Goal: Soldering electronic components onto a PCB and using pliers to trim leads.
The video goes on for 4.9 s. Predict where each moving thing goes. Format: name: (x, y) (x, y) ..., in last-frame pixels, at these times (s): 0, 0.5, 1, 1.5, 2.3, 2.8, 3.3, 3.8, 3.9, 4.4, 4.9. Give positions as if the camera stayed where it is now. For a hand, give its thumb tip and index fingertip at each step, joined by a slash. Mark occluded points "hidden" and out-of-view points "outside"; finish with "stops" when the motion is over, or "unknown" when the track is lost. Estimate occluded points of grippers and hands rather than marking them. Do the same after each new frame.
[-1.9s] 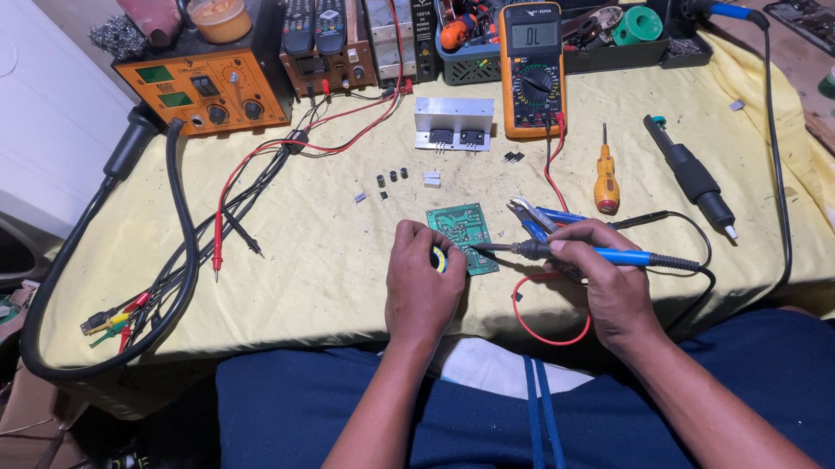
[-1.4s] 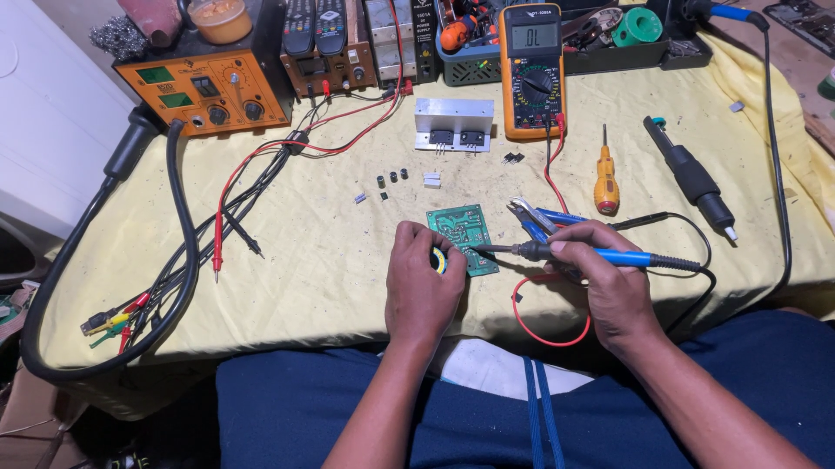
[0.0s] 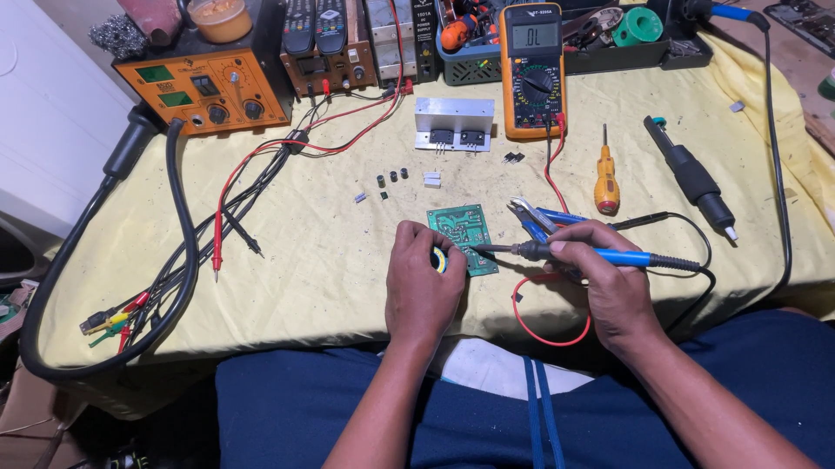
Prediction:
blue solder wire spool with yellow label: (437, 259) (435, 258) (418, 251) (390, 248) (410, 257) (428, 264) (433, 265) (436, 265) (434, 265) (437, 264) (427, 260)
left hand: (451, 254)/(448, 255) (450, 252)/(446, 253) (436, 235)/(436, 236) (409, 237)/(398, 233) (433, 247)/(433, 247) (448, 258)/(447, 256) (449, 261)/(448, 259) (449, 261)/(448, 261) (448, 261)/(447, 261) (449, 260)/(447, 261) (443, 255)/(441, 254)

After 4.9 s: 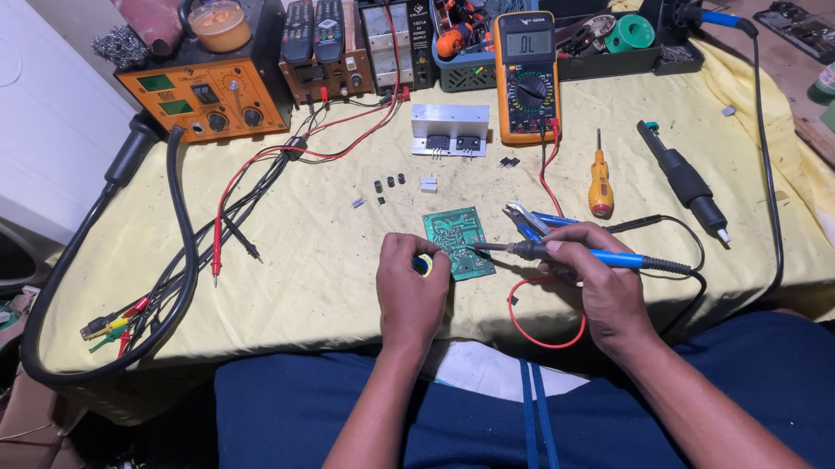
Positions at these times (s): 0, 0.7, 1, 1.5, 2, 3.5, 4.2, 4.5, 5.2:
blue-handled soldering iron: (577, 255) (576, 257) (576, 257) (573, 253) (575, 253) hidden hidden hidden outside
blue solder wire spool with yellow label: (423, 264) (426, 267) (425, 265) (423, 264) (422, 264) (420, 260) (418, 253) (413, 255) (472, 261)
left hand: (438, 259)/(436, 258) (442, 262)/(440, 261) (442, 259)/(441, 258) (440, 256)/(440, 254) (439, 255)/(439, 254) (434, 246)/(436, 252) (432, 243)/(434, 248) (426, 241)/(429, 246) (466, 227)/(464, 230)
right hand: (548, 242)/(543, 235) (549, 245)/(546, 236) (547, 244)/(544, 236) (543, 243)/(540, 234) (548, 240)/(542, 232) outside unknown

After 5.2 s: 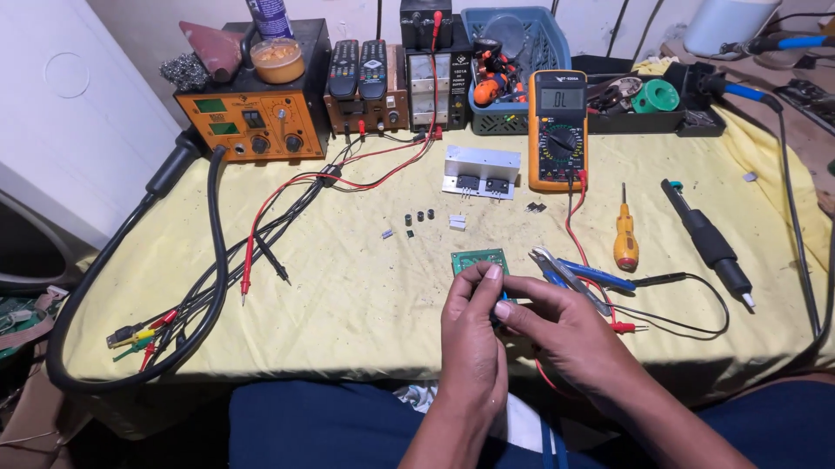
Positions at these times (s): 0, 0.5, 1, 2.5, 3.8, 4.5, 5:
blue solder wire spool with yellow label: (501, 305) (563, 249) (580, 238) (579, 247) stops
blue-handled cutting pliers: (569, 274) (569, 274) (569, 274) (569, 274) (533, 288) stops
dark grey tweezers: (577, 283) (577, 283) (577, 283) (646, 286) (641, 280) stops
left hand: (495, 271)/(492, 273) (438, 251)/(436, 240) (408, 240)/(402, 235) (449, 265)/(443, 258) (481, 264)/(477, 262) (490, 270)/(487, 268) (490, 274)/(489, 270)
right hand: (498, 308)/(485, 273) (549, 255)/(562, 229) (567, 244)/(576, 217) (617, 255)/(633, 237) (523, 301)/(514, 261) (528, 301)/(522, 262) (529, 304)/(519, 266)

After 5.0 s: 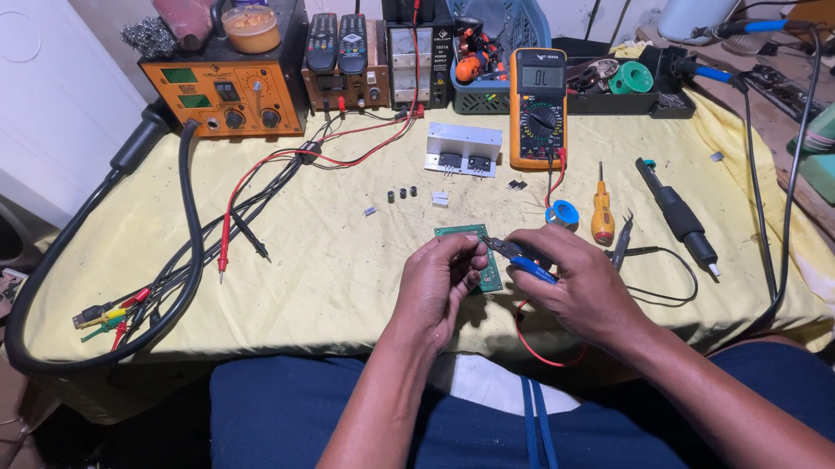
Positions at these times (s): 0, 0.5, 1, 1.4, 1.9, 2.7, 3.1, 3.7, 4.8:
blue-handled cutting pliers: (522, 258) (523, 259) (522, 262) (523, 262) (523, 262) (526, 267) (531, 262) (534, 244) (533, 263)
left hand: (477, 242)/(476, 240) (478, 243)/(477, 239) (477, 245)/(476, 239) (479, 247)/(479, 241) (479, 247)/(480, 242) (477, 252)/(478, 243) (480, 245)/(482, 235) (499, 251)/(495, 238) (492, 244)/(498, 238)
right hand: (516, 271)/(506, 235) (516, 274)/(507, 236) (515, 278)/(507, 240) (516, 276)/(506, 239) (517, 277)/(507, 239) (519, 284)/(499, 251) (522, 279)/(510, 245) (509, 255)/(509, 268) (527, 285)/(516, 249)

